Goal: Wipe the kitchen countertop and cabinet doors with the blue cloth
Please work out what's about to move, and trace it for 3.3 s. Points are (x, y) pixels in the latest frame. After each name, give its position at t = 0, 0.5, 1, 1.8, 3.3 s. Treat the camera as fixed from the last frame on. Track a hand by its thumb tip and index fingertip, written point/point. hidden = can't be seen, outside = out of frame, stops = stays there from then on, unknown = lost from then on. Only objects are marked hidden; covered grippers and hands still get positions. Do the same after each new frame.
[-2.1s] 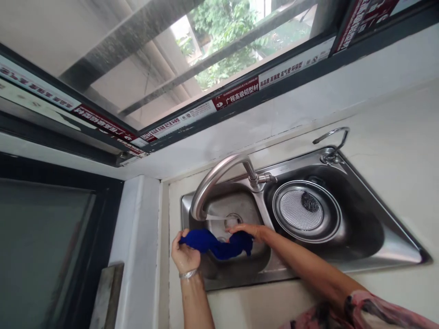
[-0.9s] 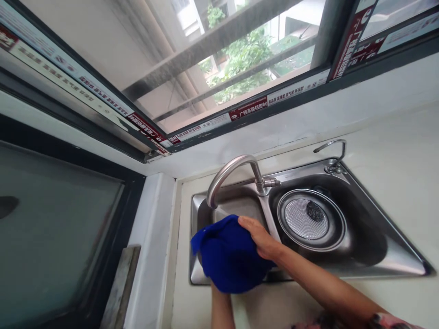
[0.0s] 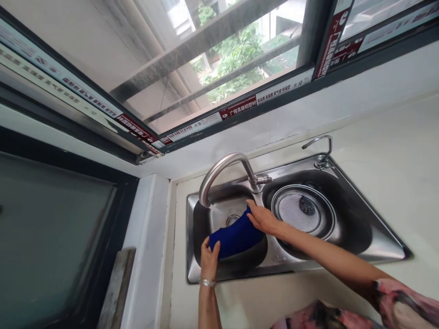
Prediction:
blue cloth: (235, 237) (232, 237) (223, 226) (218, 228) (232, 214)
right hand: (248, 215)/(245, 206) (249, 222)/(241, 220) (241, 207)/(237, 201) (238, 210)/(234, 205) (242, 191)/(238, 191)

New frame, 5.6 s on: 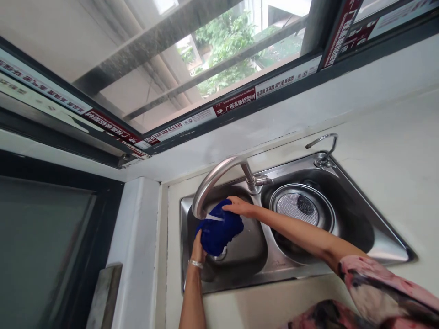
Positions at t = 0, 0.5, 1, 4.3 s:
blue cloth: (219, 228) (214, 235) (213, 228) (227, 243)
left hand: (201, 230)/(206, 228) (209, 236)/(196, 227) (201, 231)/(200, 231) (208, 234)/(227, 222)
right hand: (223, 209)/(226, 209) (228, 220)/(223, 216) (220, 212)/(217, 208) (247, 228)/(243, 217)

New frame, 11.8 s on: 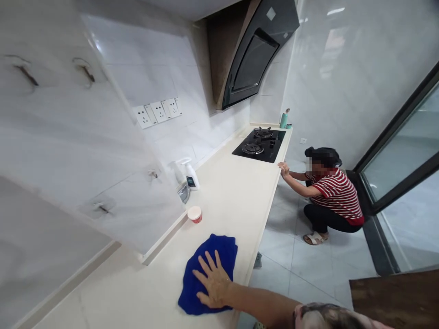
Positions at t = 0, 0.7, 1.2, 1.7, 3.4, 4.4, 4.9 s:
blue cloth: (209, 272) outside (247, 208) (248, 200) (254, 219) (246, 203) (237, 238)
right hand: (194, 299)/(192, 272) outside (243, 213)/(239, 205) (242, 206)/(240, 196) (242, 227)/(243, 212) (239, 210)/(235, 201) (233, 258)/(224, 241)

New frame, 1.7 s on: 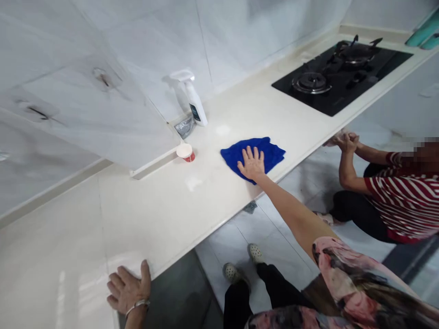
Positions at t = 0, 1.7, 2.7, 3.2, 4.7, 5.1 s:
blue cloth: (252, 157) (245, 182) (247, 160) (216, 193) (76, 247) (23, 322)
left hand: (142, 262)/(121, 267) (172, 246)/(155, 234) (173, 249)/(155, 238) outside unknown
right hand: (239, 162)/(244, 150) (227, 185)/(237, 170) (234, 165)/(236, 153) (205, 207)/(203, 190) (58, 272)/(61, 254) outside

